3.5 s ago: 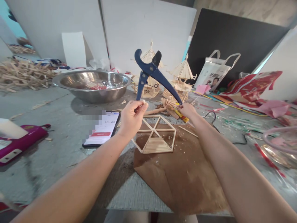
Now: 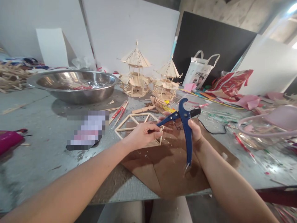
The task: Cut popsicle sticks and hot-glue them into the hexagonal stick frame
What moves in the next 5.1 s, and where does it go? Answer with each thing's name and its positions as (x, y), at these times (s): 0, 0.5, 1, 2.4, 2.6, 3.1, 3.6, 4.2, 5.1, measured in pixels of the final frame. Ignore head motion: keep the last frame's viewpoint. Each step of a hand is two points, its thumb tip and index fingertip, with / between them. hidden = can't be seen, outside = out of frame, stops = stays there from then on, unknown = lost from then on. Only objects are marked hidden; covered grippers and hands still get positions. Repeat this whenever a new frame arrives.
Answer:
blue pipe cutter: (184, 116) (197, 112) (193, 115) (186, 116) (185, 113) (185, 112) (170, 117) (166, 122) (169, 120)
short wooden stick piece: (161, 129) (147, 125) (147, 133) (167, 141) (162, 129) (168, 136) (144, 111) (146, 117) (157, 125)
left hand: (163, 134)/(162, 137) (148, 128)/(147, 128) (147, 133)/(145, 134) (166, 141)/(164, 144) (164, 134)/(162, 137) (166, 134)/(165, 137) (146, 112)/(144, 115) (145, 114)/(145, 116) (155, 123)/(153, 125)
right hand: (185, 118)/(170, 120) (197, 112)/(188, 112) (191, 113)/(184, 117) (184, 115)/(175, 118) (193, 111)/(173, 112) (181, 125)/(174, 117) (170, 128)/(171, 114) (168, 131)/(167, 116) (164, 130)/(170, 114)

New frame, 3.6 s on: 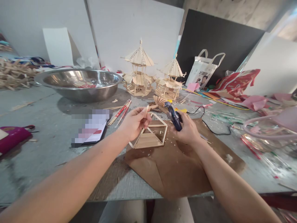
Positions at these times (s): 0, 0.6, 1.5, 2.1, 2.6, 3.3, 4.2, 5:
blue pipe cutter: (174, 116) (169, 121) (173, 119) (173, 120) (171, 121) (167, 123) stops
short wooden stick piece: (148, 110) (149, 116) (161, 124) (161, 130) (162, 126) (156, 121) stops
left hand: (150, 110)/(148, 114) (149, 112)/(149, 114) (159, 122)/(157, 123) (158, 132)/(155, 134) (159, 129)/(162, 129) (157, 124)/(161, 122) (156, 125)/(160, 128) (158, 125)/(158, 131)
right hand: (174, 127)/(174, 113) (171, 131)/(170, 115) (167, 129)/(174, 113) (168, 130)/(173, 114) (168, 131)/(172, 114) (172, 132)/(168, 120) (172, 132)/(168, 121) (170, 131)/(169, 124)

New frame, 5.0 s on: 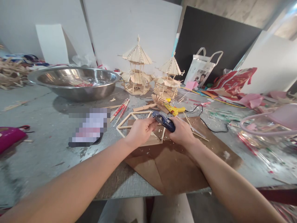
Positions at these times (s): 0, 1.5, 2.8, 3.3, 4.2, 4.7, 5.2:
blue pipe cutter: (165, 121) (165, 122) (164, 122) (164, 122) (169, 116) (194, 111) (199, 111)
short wooden stick piece: (155, 120) (155, 120) (153, 120) (153, 120) (150, 115) (161, 125) (165, 130)
left hand: (156, 124)/(156, 130) (156, 123)/(155, 131) (157, 123)/(153, 132) (157, 122)/(152, 131) (156, 116)/(153, 119) (163, 127)/(160, 130) (167, 139)/(165, 141)
right hand: (168, 129)/(168, 122) (168, 130)/(167, 120) (168, 131)/(167, 122) (169, 131)/(167, 124) (172, 125)/(173, 119) (182, 113)/(180, 116) (191, 112)/(187, 113)

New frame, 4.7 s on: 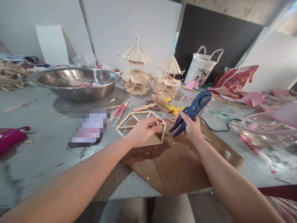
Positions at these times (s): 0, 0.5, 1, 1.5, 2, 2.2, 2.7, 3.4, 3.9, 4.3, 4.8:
blue pipe cutter: (194, 110) (200, 111) (202, 108) (200, 108) (198, 109) (198, 109) (197, 108) (195, 110) (168, 120) stops
short wooden stick piece: (161, 125) (165, 130) (149, 124) (148, 130) (148, 130) (148, 130) (148, 130) (147, 123) (156, 119) (158, 125) (150, 114)
left hand: (163, 127)/(160, 130) (167, 139)/(165, 141) (149, 129)/(149, 127) (147, 129)/(147, 130) (147, 132)/(147, 132) (147, 132)/(147, 132) (147, 132)/(147, 133) (149, 126)/(148, 128) (157, 120)/(155, 124) (159, 127)/(158, 132) (153, 116)/(151, 116)
right hand: (182, 113)/(180, 116) (191, 112)/(187, 112) (193, 111)/(191, 107) (190, 112)/(187, 109) (189, 112)/(186, 109) (188, 112)/(186, 109) (187, 113)/(185, 110) (184, 114)/(183, 112) (168, 128)/(167, 116) (167, 129)/(167, 118) (169, 127)/(169, 115)

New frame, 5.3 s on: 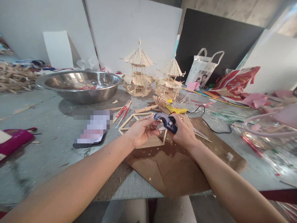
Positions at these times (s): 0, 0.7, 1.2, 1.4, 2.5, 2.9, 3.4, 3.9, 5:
blue pipe cutter: (167, 122) (169, 122) (169, 122) (169, 122) (169, 122) (169, 122) (175, 116) (170, 123) (168, 125)
left hand: (156, 119)/(158, 120) (160, 123)/(157, 126) (161, 122)/(157, 126) (161, 122)/(157, 127) (162, 123)/(157, 127) (162, 122)/(158, 127) (161, 121)/(160, 127) (164, 130)/(160, 136) (163, 126)/(158, 127)
right hand: (169, 130)/(169, 118) (170, 129)/(170, 118) (170, 129)/(170, 119) (170, 129)/(170, 119) (171, 129)/(172, 122) (171, 129)/(173, 124) (174, 124)/(175, 116) (167, 131)/(169, 120) (166, 133)/(167, 121)

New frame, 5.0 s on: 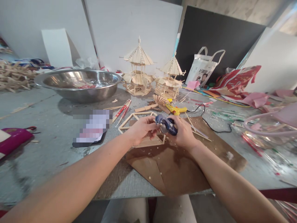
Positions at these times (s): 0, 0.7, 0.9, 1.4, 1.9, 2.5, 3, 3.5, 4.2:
blue pipe cutter: (168, 125) (172, 121) (172, 121) (168, 122) (167, 122) (167, 122) (167, 122) (176, 114) (174, 115)
short wooden stick piece: (159, 125) (162, 125) (162, 125) (159, 120) (158, 121) (158, 121) (157, 120) (154, 120) (148, 130)
left hand: (163, 125)/(158, 126) (162, 129)/(159, 131) (161, 129)/(161, 131) (158, 123)/(153, 130) (159, 124)/(158, 128) (158, 123)/(156, 130) (159, 122)/(156, 130) (157, 122)/(156, 125) (149, 132)/(147, 134)
right hand: (166, 133)/(167, 120) (166, 131)/(170, 118) (167, 129)/(170, 117) (166, 129)/(168, 117) (166, 130)/(169, 119) (170, 130)/(170, 122) (170, 129)/(171, 124) (175, 122)/(177, 114) (172, 123)/(175, 116)

